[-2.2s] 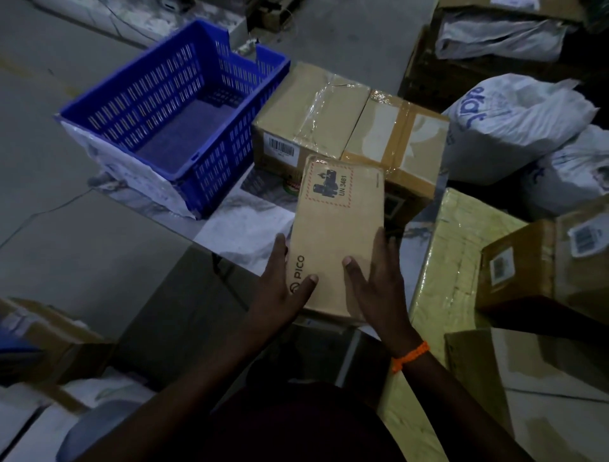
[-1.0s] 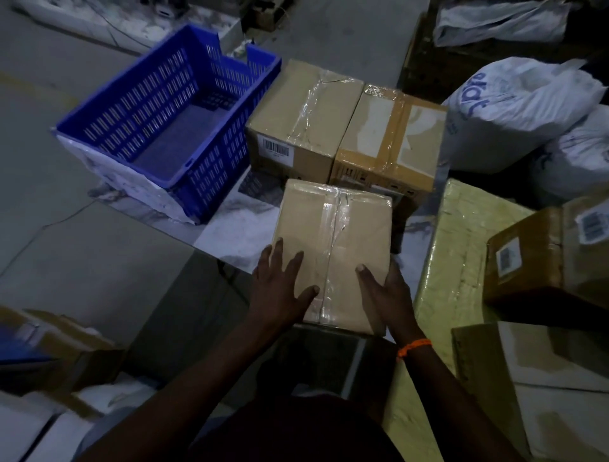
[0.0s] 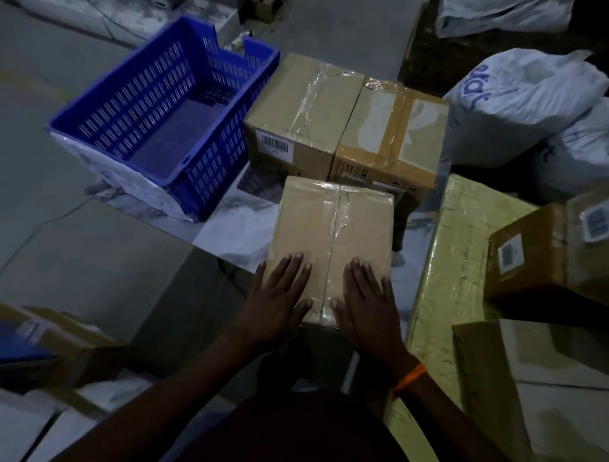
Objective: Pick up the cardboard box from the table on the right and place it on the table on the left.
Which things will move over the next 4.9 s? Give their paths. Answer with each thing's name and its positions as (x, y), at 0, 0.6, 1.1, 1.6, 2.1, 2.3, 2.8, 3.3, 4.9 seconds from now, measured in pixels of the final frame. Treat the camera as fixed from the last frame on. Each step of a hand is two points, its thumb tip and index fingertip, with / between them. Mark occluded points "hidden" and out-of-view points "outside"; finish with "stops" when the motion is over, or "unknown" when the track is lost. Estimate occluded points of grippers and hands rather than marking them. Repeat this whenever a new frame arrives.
cardboard box with clear tape seam: (330, 253) (330, 253) (320, 266) (326, 221) (326, 229) (327, 231) (327, 231) (327, 231) (281, 259)
left hand: (308, 300)/(304, 267) (306, 286)/(299, 254) (284, 222)/(267, 205) (245, 202)/(251, 208) (259, 224)/(242, 191) (302, 213)/(298, 175) (312, 229)/(308, 190) (306, 263)/(305, 222) (202, 283)/(208, 244)
right hand: (337, 298)/(351, 267) (349, 284)/(361, 258) (372, 230)/(384, 215) (407, 213)/(399, 215) (373, 228)/(395, 197) (322, 218)/(339, 180) (327, 227)/(338, 194) (353, 262)/(355, 234) (344, 243)/(337, 230)

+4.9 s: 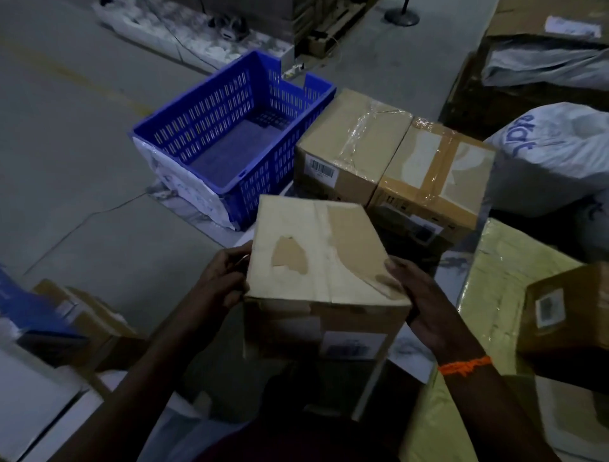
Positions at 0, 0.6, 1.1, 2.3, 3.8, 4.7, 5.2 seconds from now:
cardboard box with clear tape seam: (322, 276) (313, 279) (319, 273) (350, 229) (327, 247) (304, 256) (299, 222)
left hand: (248, 287)/(257, 252) (266, 275)/(267, 261) (266, 225)/(260, 221) (338, 215)/(336, 186) (276, 254)/(274, 235) (249, 302)/(244, 250) (241, 252)/(239, 226)
right hand: (387, 269)/(377, 256) (357, 279)/(362, 267) (383, 244)/(382, 233) (358, 215)/(372, 186) (366, 289)/(379, 256) (310, 337)/(347, 280) (295, 292)/(334, 250)

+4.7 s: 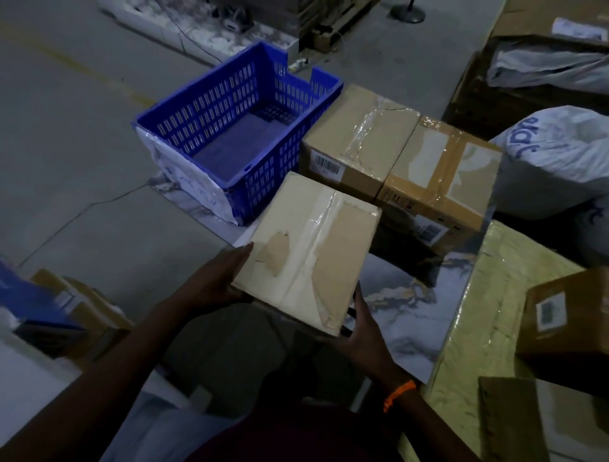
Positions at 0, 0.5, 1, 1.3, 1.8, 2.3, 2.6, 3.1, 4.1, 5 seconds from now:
cardboard box with clear tape seam: (307, 253) (303, 218) (301, 214) (288, 208) stops
cardboard box with torn patches: (552, 421) (552, 421) (552, 421) (552, 421) (552, 421) (552, 421) outside outside (556, 349) (441, 305)
left hand: (253, 298)/(249, 245) (245, 248)/(244, 221) (242, 243)/(240, 216) (281, 249)/(286, 226) (470, 373)/(492, 370) (519, 418)/(549, 407) (542, 416)/(543, 396) (495, 409)/(473, 385) (399, 333)/(403, 320) (360, 291)/(354, 262)
right hand: (313, 335)/(352, 278) (299, 289)/(340, 248) (300, 290)/(335, 246) (318, 295)/(352, 259) (502, 404)/(539, 397) outside outside outside (537, 415)/(576, 401) (457, 325)/(472, 321)

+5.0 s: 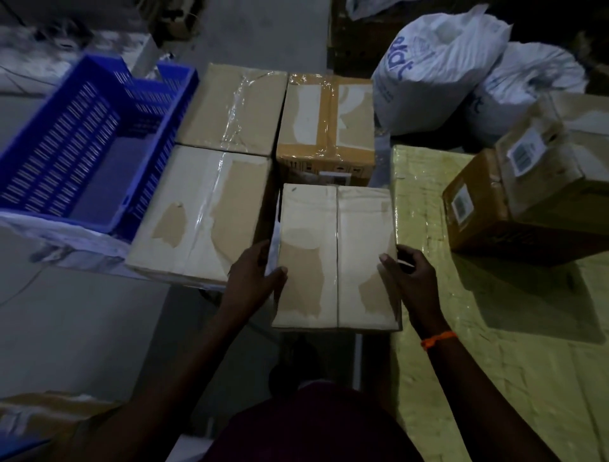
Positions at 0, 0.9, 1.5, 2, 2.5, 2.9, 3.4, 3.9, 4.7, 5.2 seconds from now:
cardboard box with torn patches: (337, 257) (342, 216) (345, 237) (346, 236) (351, 259) (336, 260) (345, 279) (341, 279) (361, 205) (365, 230)
left hand: (287, 270)/(272, 245) (250, 204)/(266, 215) (261, 234)/(267, 246) (271, 169)/(275, 182) (259, 183)/(278, 203) (276, 270)/(268, 251) (283, 305)/(286, 310) (293, 251)/(280, 236) (282, 217)/(286, 219) (307, 239)/(299, 240)
right hand: (382, 258)/(394, 248) (440, 223)/(413, 217) (427, 254)/(415, 244) (422, 166)/(397, 194) (434, 202)/(427, 208) (410, 285)/(411, 276) (404, 301)/(405, 301) (387, 234)/(390, 230) (468, 217)/(461, 207) (463, 238)/(449, 234)

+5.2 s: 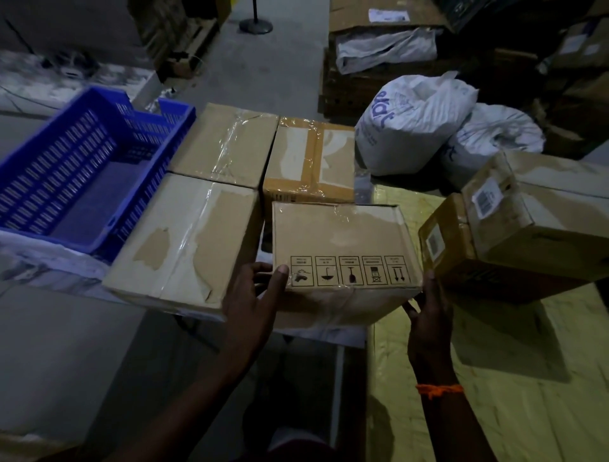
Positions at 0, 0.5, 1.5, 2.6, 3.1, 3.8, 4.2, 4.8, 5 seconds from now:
cardboard box with torn patches: (343, 262) (345, 255) (344, 263) (345, 285) (338, 291) (327, 303) (349, 283) (341, 285) (340, 279)
left hand: (283, 267)/(277, 268) (285, 280)/(273, 249) (282, 269)/(293, 242) (279, 238)/(283, 245) (260, 272)/(269, 293) (285, 264)/(275, 255) (259, 230)/(278, 243) (276, 279)/(266, 290) (272, 279)/(262, 278)
right hand: (428, 272)/(416, 269) (433, 249)/(426, 246) (468, 277)/(427, 284) (450, 261)/(419, 262) (437, 309)/(414, 314) (399, 267)/(389, 270) (467, 278)/(443, 266) (439, 302)/(426, 297) (415, 301)/(420, 291)

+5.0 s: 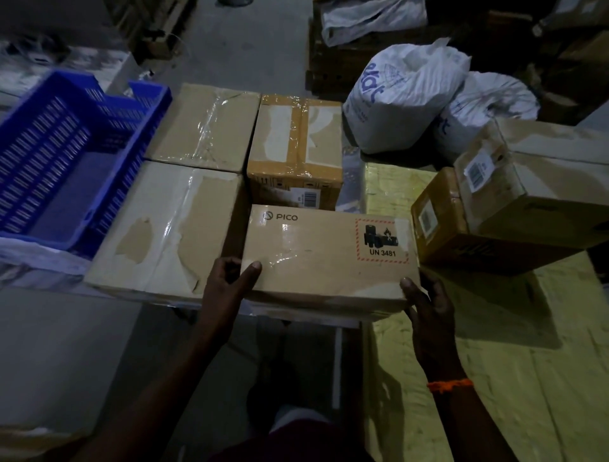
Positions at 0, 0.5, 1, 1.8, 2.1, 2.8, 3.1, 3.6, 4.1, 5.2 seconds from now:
cardboard box with torn patches: (329, 262) (325, 252) (325, 252) (325, 252) (326, 254) (319, 270) stops
left hand: (258, 266)/(249, 265) (310, 259)/(309, 229) (314, 262)/(315, 237) (289, 261)/(280, 229) (275, 240)/(255, 214) (255, 284)/(245, 273) (264, 289)/(250, 257) (308, 271)/(297, 242) (294, 314)/(290, 281) (279, 228)/(271, 227)
right hand: (405, 280)/(411, 269) (343, 256)/(349, 226) (324, 257)/(325, 233) (355, 257)/(373, 228) (373, 228)/(391, 219) (376, 289)/(390, 272) (367, 287)/(390, 268) (322, 266)/(338, 241) (321, 313)/(334, 282) (390, 219)/(376, 236)

